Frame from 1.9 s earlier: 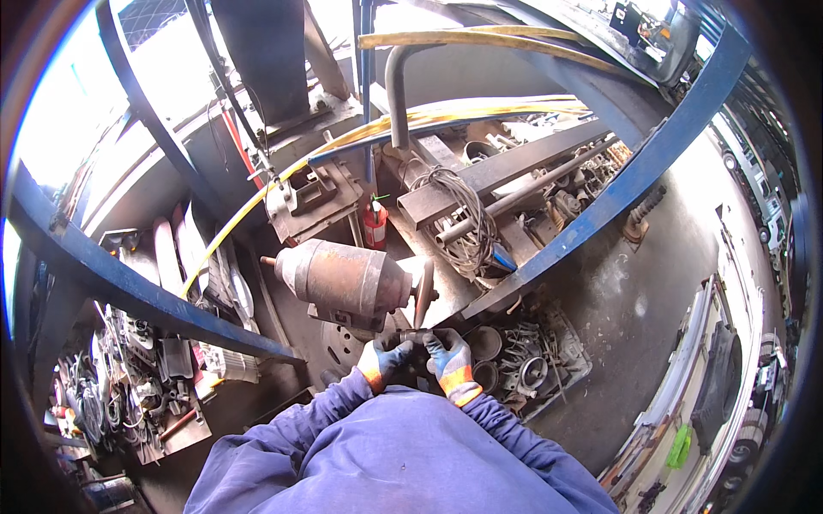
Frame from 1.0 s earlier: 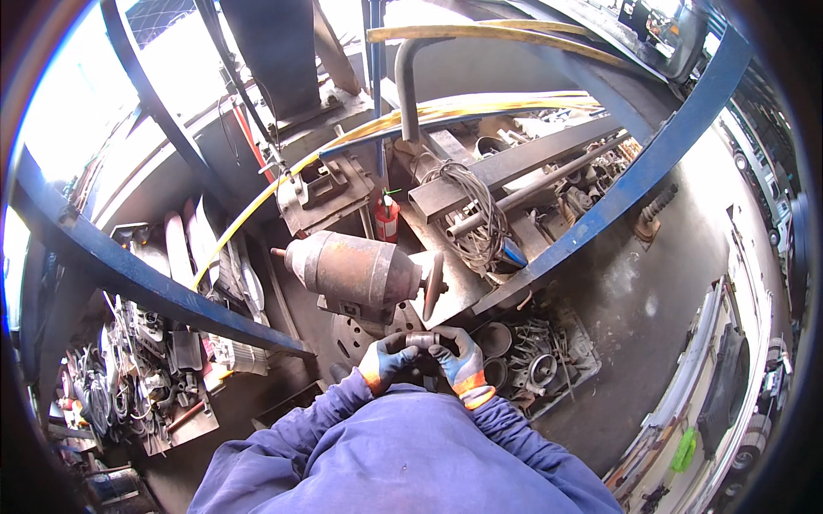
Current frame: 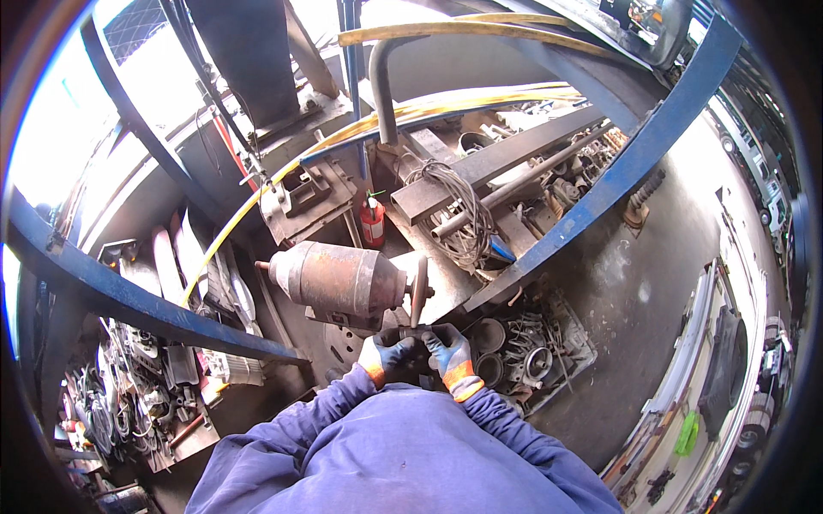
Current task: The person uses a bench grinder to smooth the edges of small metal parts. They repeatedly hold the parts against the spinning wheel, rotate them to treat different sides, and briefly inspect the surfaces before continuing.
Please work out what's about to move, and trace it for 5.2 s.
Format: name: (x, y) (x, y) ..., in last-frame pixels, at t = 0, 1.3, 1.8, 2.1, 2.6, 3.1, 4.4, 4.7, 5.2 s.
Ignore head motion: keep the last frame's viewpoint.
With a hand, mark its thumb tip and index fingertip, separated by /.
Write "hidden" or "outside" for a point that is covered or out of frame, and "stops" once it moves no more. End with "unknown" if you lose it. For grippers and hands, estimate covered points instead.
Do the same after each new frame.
cylindrical steel roller pin: (414, 333) (415, 334) (410, 337) (414, 347) (422, 334) (409, 333) (426, 365) (479, 405) (513, 490)
left hand: (414, 340)/(418, 334) (403, 335)/(421, 340) (399, 343)/(413, 344) (411, 358)/(414, 340) (419, 342)/(425, 336) (403, 335)/(409, 333) (427, 369)/(430, 368) (447, 373)/(453, 389) (457, 425)/(462, 424)
right hand: (425, 334)/(428, 334) (424, 331)/(427, 333) (416, 339)/(419, 340) (425, 351)/(426, 345) (429, 339)/(439, 329) (415, 335)/(424, 331) (436, 366)/(429, 367) (493, 412)/(472, 408) (517, 498)/(506, 488)

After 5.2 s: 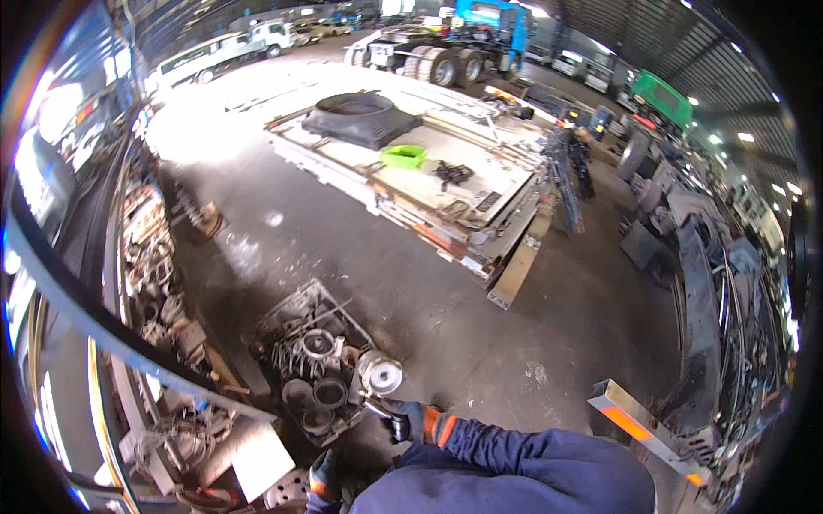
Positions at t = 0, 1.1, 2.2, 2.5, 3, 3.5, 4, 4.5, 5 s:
cylindrical steel roller pin: (378, 409) (481, 266) hidden hidden hidden hidden hidden hidden hidden
small dark metal rollers: hidden (444, 189) (444, 189) (444, 189) (444, 189) (444, 189) (434, 186) (390, 184) hidden
left hand: (334, 459)/(336, 452) (375, 355)/(377, 360) (343, 193)/(342, 199) (337, 186)/(335, 190) (347, 185)/(345, 190) (378, 179)/(379, 184) (412, 170)/(415, 179) (390, 179)/(392, 182) (352, 210)/(354, 214)
right hand: (387, 403)/(379, 415) (479, 252)/(479, 257) (394, 165)/(395, 165) (396, 166)/(395, 167) (459, 173)/(459, 173) (446, 179)/(451, 185) (432, 183)/(434, 186) (441, 177)/(450, 167) (446, 185)/(445, 185)

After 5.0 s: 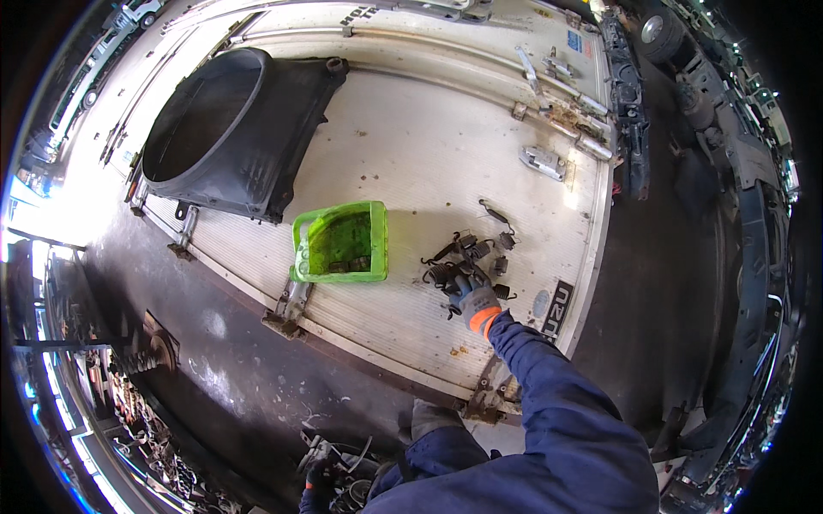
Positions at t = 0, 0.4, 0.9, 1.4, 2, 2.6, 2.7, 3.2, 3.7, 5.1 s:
left hand: (324, 459)/(329, 458) (338, 471)/(345, 468) (358, 503)/(365, 501) (352, 497)/(360, 496) (352, 493)/(356, 490) (364, 513)/outside (365, 513)/outside (363, 510)/(368, 510) (360, 504)/(364, 505) (298, 452)/(306, 456)
right hand: (461, 304)/(455, 292) (486, 371)/(499, 343) (505, 421)/(512, 411) (524, 397)/(526, 390) (537, 413)/(535, 415) (542, 419)/(542, 419) (540, 419)/(540, 419) (532, 407)/(534, 405) (517, 424)/(516, 416) (454, 346)/(458, 320)

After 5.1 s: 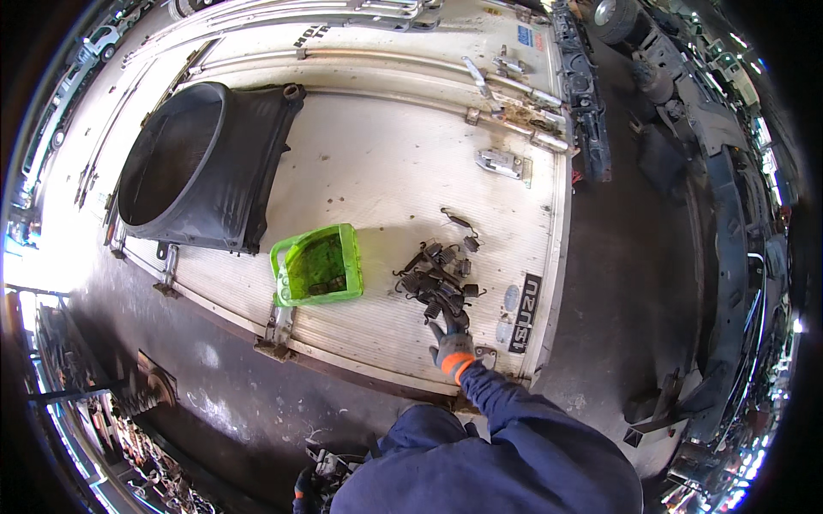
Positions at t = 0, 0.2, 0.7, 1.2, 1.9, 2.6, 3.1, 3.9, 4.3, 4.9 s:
small dark metal rollers: hidden hidden (401, 499) outside outside outside outside outside stops
left hand: (306, 465)/(314, 468) (294, 444)/(308, 445) (378, 483)/(414, 486) outside outside outside outside outside stops
right hand: (434, 348)/(434, 323) (438, 389)/(444, 373) (527, 466)/(534, 456) outside outside outside outside outside stops

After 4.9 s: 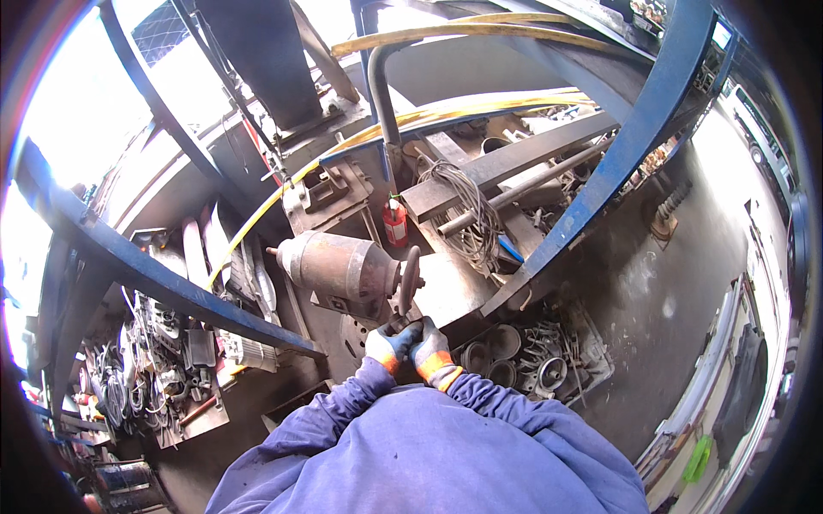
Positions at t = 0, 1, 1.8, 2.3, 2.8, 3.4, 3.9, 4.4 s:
right hand: (411, 337)/(418, 325) (415, 333)/(402, 344) (400, 353)/(392, 334) (409, 330)/(398, 325) (407, 332)/(396, 335) (409, 329)/(399, 334) (408, 335)/(407, 327) (409, 326)/(396, 329)

